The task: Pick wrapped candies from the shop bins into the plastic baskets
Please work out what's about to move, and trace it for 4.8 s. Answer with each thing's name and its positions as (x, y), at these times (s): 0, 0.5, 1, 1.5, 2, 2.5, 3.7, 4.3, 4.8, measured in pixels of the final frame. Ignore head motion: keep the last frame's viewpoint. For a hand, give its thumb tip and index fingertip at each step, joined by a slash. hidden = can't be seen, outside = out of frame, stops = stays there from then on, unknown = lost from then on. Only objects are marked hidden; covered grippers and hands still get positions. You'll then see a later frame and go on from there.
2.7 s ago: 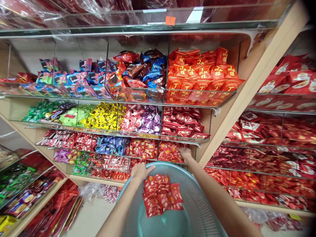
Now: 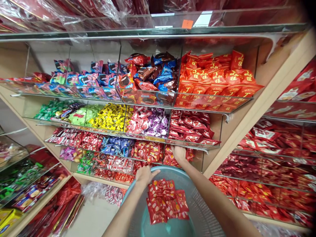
teal plastic basket: (170, 214) (170, 208) (170, 208) (171, 210) (171, 213) (171, 214) (172, 218) (174, 219) (175, 220)
red patterned candy packet: hidden hidden hidden hidden hidden (169, 153) (169, 157) (174, 186) (182, 210)
right hand: (170, 145)/(171, 146) (174, 139)/(173, 138) (165, 146)/(166, 142) (168, 153)/(172, 144) (169, 155)/(174, 147) (167, 156)/(171, 146) (168, 160)/(169, 152) (179, 197)/(173, 184) (179, 212)/(172, 205)

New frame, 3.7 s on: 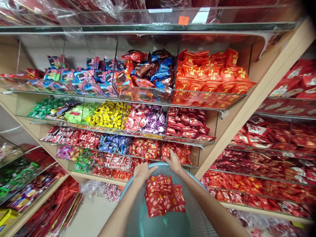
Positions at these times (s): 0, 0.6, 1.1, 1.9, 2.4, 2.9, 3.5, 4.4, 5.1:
red patterned candy packet: (167, 154) (172, 181) (179, 204) (175, 195) (175, 193) (181, 188) (177, 186) hidden hidden
right hand: (165, 157)/(167, 149) (176, 191)/(171, 180) (176, 206)/(169, 199) (176, 203)/(174, 190) (175, 200)/(175, 187) (182, 190)/(187, 186) (174, 190)/(181, 188) (175, 174)/(180, 177) (172, 155)/(172, 158)

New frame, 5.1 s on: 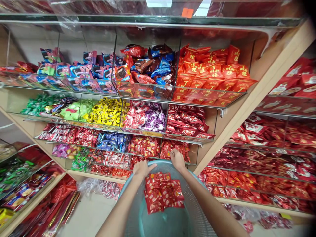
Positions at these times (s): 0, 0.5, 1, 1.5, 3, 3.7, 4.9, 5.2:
red patterned candy packet: (169, 153) (160, 182) (159, 189) hidden hidden hidden hidden hidden
red patterned candy packet: hidden hidden hidden hidden hidden (177, 155) (165, 188) (164, 188)
right hand: (171, 153)/(171, 155) (162, 179)/(165, 181) (165, 188)/(165, 190) unknown

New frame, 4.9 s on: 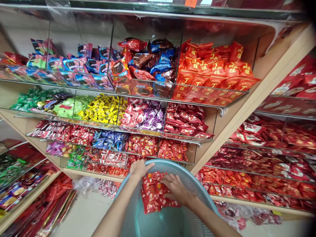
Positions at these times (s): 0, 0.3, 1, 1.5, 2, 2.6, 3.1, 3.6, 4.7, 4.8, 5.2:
red patterned candy packet: hidden hidden hidden (176, 150) (165, 172) (167, 176) (167, 175) (167, 175) (167, 175) (167, 175) hidden
red patterned candy packet: hidden hidden hidden hidden hidden hidden hidden (170, 152) (177, 186) (177, 185) (173, 182)
right hand: (165, 195)/(160, 183) (165, 194)/(161, 183) (180, 152)/(175, 144) (179, 153)/(175, 145) (167, 177)/(162, 168) (165, 176)/(163, 167) (172, 156)/(168, 148) (172, 156)/(170, 151) (179, 188)/(181, 187) (178, 185)/(179, 184) (174, 182)/(177, 182)

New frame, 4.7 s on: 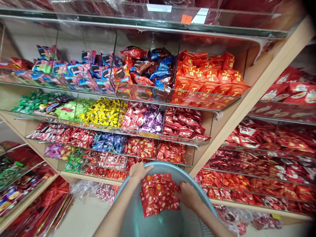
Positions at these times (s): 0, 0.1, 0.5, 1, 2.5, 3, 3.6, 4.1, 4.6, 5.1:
red patterned candy packet: hidden hidden hidden hidden hidden hidden (178, 154) (179, 154) (157, 181) (155, 182)
right hand: (178, 190)/(180, 190) (177, 187)/(178, 187) (173, 185)/(176, 185) (178, 170)/(180, 174) (158, 174)/(158, 171) (158, 173)/(159, 173) (179, 156)/(181, 154) (181, 154)/(182, 149) (162, 177)/(162, 171) (159, 183)/(160, 181)

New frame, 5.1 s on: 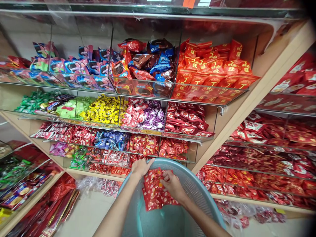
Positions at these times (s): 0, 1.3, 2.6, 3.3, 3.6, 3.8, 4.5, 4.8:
red patterned candy packet: hidden (173, 153) (169, 177) stops
right hand: (162, 180)/(162, 177) (172, 159)/(175, 154) (177, 190)/(172, 182) (173, 186)/(173, 180) (177, 157)/(174, 156) (174, 157)/(173, 156) (174, 152)/(174, 155) (174, 156)/(173, 158)

